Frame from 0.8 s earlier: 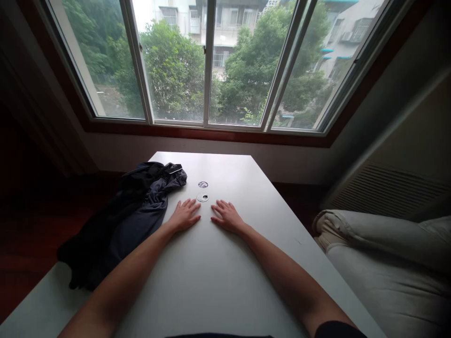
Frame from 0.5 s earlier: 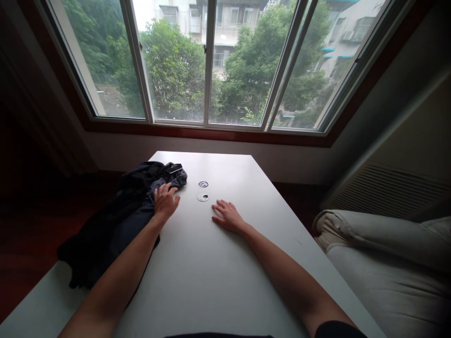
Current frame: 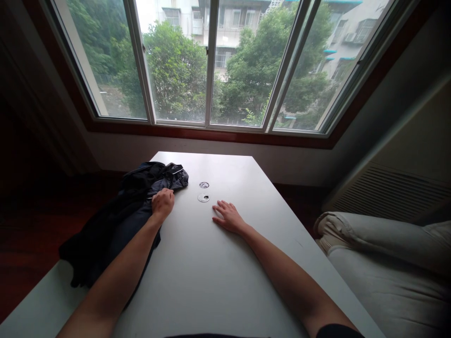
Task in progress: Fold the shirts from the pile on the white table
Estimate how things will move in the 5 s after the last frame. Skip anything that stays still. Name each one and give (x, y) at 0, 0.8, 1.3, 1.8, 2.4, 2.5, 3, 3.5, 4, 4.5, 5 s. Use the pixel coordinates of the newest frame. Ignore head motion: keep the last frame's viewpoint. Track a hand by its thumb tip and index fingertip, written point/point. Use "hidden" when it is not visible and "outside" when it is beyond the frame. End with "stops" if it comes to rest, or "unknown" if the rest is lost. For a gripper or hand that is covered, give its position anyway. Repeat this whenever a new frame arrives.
navy polo shirt with white trim: (138, 223) (143, 218) (180, 241) (185, 243) (180, 225) (180, 226) (181, 229) (180, 227) (176, 230) (182, 233) (184, 238)
left hand: (172, 193)/(174, 193) (183, 199)/(182, 198) (221, 231)/(223, 236) (207, 226)/(207, 222) (168, 197)/(171, 194) (170, 198)/(172, 194) (188, 209)/(186, 204) (175, 195)/(174, 198) (149, 183)/(151, 186) (175, 194)/(177, 187) (196, 215)/(196, 211)
right hand: (213, 219)/(213, 208) (214, 219)/(213, 208) (233, 197)/(231, 193) (227, 208)/(222, 204) (243, 200)/(241, 199) (242, 199)/(239, 198) (227, 201)/(225, 201) (214, 225)/(216, 224) (221, 235)/(235, 236) (233, 202)/(239, 207) (225, 210)/(224, 207)

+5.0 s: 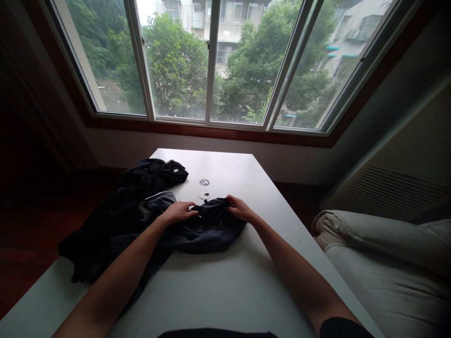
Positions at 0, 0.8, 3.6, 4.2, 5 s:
navy polo shirt with white trim: (185, 235) (189, 223) (211, 234) (210, 237) (215, 252)
left hand: (196, 213)/(197, 208) (193, 199)/(196, 180) (164, 171)/(161, 165) (203, 220)/(206, 220) (197, 212)/(195, 213)
right hand: (226, 207)/(225, 205) (245, 190)/(240, 189) (278, 169)/(279, 173) (227, 222)/(224, 219) (218, 237)/(214, 245)

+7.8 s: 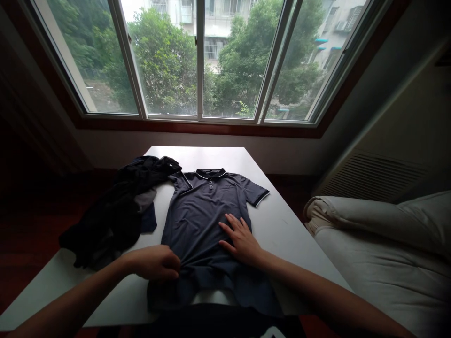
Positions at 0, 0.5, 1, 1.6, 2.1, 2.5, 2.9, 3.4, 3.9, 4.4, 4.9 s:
navy polo shirt with white trim: (209, 235) (211, 237) (215, 237) (214, 233) (214, 223) (212, 219) (211, 220) (213, 219) (211, 218) (216, 223) (217, 218)
left hand: (175, 276)/(170, 282) (185, 262)/(192, 264) (213, 201)/(215, 193) (198, 181)/(192, 177) (200, 177)/(195, 172) (180, 163)/(181, 161) (163, 168)/(164, 167) (163, 170)/(162, 166) (187, 177)/(189, 170) (189, 180)/(184, 175) (226, 242)/(234, 224)
right hand: (220, 243)/(218, 223) (242, 215)/(237, 216) (230, 185)/(229, 181) (225, 182)/(230, 176) (226, 179)/(232, 173) (227, 178)/(232, 173) (227, 178)/(231, 173) (227, 178)/(232, 173) (229, 178)/(232, 173) (237, 178)/(240, 174) (244, 173)/(242, 173)

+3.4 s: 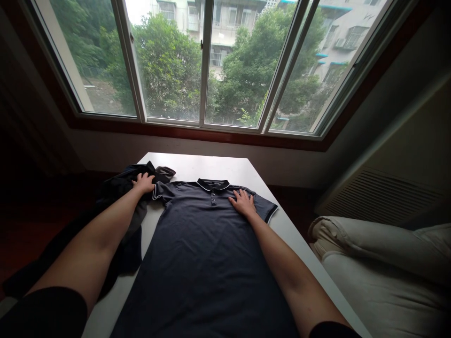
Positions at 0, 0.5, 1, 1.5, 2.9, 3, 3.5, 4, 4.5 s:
navy polo shirt with white trim: (210, 250) (208, 251) (213, 256) (216, 257) (221, 261) stops
left hand: (155, 185)/(154, 179) (182, 197)/(185, 187) (184, 199)/(179, 192) (227, 301)/(238, 271) (216, 251)/(222, 235) (216, 251)/(223, 235) unknown
right hand: (229, 198)/(234, 191) (230, 198)/(234, 192) (240, 198)/(244, 193) (248, 194)/(246, 192) (273, 202)/(274, 199) (272, 199)/(273, 196) (252, 201)/(249, 200) (241, 214)/(241, 203) (242, 213)/(241, 203)

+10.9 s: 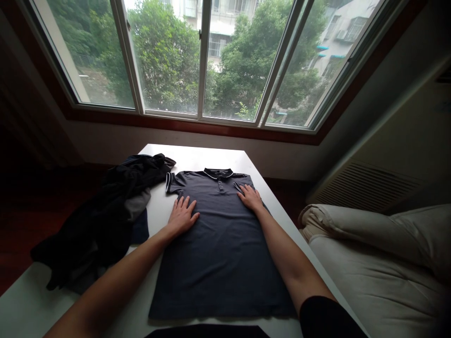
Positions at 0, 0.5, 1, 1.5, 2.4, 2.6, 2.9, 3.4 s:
left hand: (199, 213)/(196, 201) (197, 210)/(194, 200) (195, 210)/(193, 200) (195, 210)/(194, 200) (195, 188)/(196, 183) (201, 186)/(198, 180) (201, 182)/(196, 176) (192, 177)/(188, 171)

